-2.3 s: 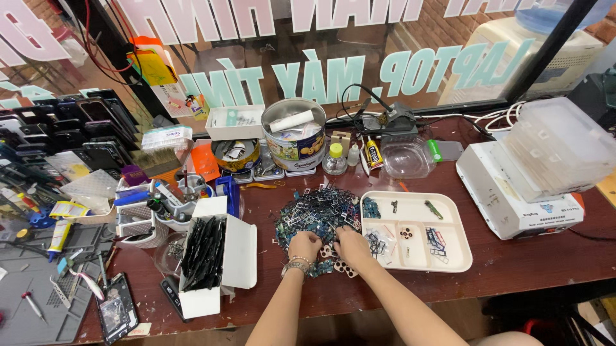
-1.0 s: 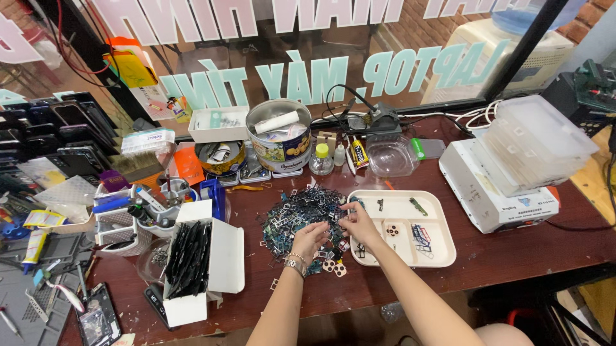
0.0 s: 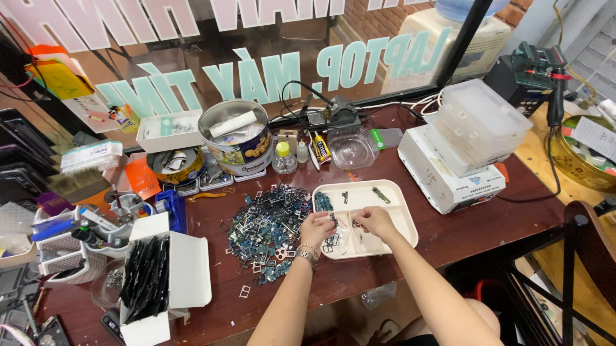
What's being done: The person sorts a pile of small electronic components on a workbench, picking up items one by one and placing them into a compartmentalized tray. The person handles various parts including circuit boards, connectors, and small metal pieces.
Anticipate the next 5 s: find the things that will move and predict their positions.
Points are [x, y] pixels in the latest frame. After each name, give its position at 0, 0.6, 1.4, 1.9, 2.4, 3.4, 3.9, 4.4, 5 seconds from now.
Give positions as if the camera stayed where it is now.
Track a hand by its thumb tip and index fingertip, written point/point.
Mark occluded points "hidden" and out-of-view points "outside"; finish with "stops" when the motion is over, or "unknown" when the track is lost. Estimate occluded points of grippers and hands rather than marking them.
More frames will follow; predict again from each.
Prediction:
dark SIM card tray: [333, 219] [323, 219] [332, 212] [366, 217] hidden hidden hidden hidden hidden
silver SIM card tray: hidden [336, 222] [356, 208] [379, 220] hidden hidden hidden hidden hidden
small black connector: hidden hidden hidden [368, 217] [353, 200] [345, 204] stops
left hand: [333, 223]/[328, 215] [321, 221]/[320, 214] [330, 217]/[330, 212] [365, 222]/[364, 216] [343, 218]/[343, 211] [259, 234]/[258, 232] [280, 243]/[269, 233] [264, 236]/[259, 230] [278, 232]/[274, 231]
right hand: [355, 218]/[358, 222] [337, 225]/[337, 227] [358, 209]/[356, 202] [380, 217]/[381, 212] [357, 206]/[358, 201] [297, 226]/[295, 222] [301, 236]/[298, 233] [298, 237]/[297, 233] [292, 238]/[290, 234]

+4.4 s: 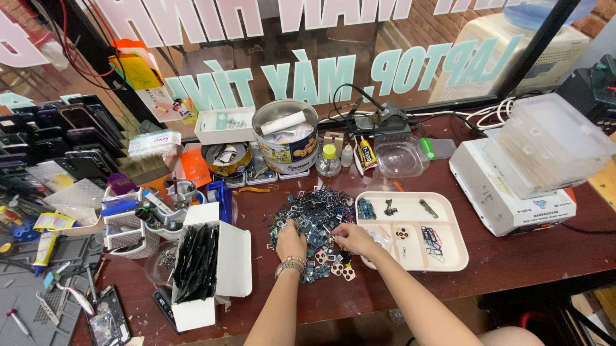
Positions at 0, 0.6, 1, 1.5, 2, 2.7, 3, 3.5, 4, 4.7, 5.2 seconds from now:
small blue circuit board: hidden [321, 234] [338, 221] [326, 241] [326, 235] [358, 205] [379, 198] [373, 203] [364, 207] stops
left hand: [302, 235]/[298, 228] [316, 232]/[311, 231] [321, 238]/[320, 235] [319, 250]/[316, 240] [316, 235]/[313, 234] [354, 209]/[350, 207] [372, 204]/[369, 199] [356, 208]/[358, 202] [337, 209]/[339, 202] [304, 232]/[304, 230] [313, 235]/[313, 234]
right hand: [336, 239]/[334, 236] [330, 239]/[327, 235] [341, 219]/[339, 220] [328, 245]/[333, 238] [327, 235]/[332, 232] [360, 211]/[358, 208] [379, 202]/[380, 200] [374, 208]/[378, 204] [372, 208]/[371, 200] [327, 240]/[332, 233] [331, 235]/[333, 229]

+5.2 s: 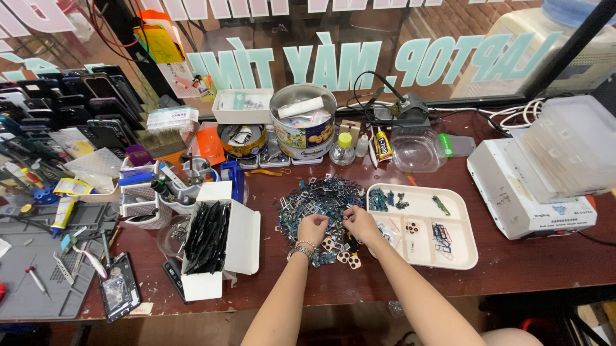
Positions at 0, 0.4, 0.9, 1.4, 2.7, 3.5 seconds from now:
black SIM card tray: hidden hidden [364, 217] [353, 211] [400, 224] [395, 219]
left hand: [326, 221]/[326, 220] [344, 230]/[339, 228] [345, 220]/[341, 220] [347, 214]/[348, 210] [397, 225]/[397, 220] [389, 218]/[391, 217]
right hand: [344, 223]/[346, 217] [363, 218]/[365, 216] [362, 220]/[365, 219] [361, 210]/[361, 206] [413, 233]/[414, 224] [403, 216]/[404, 216]

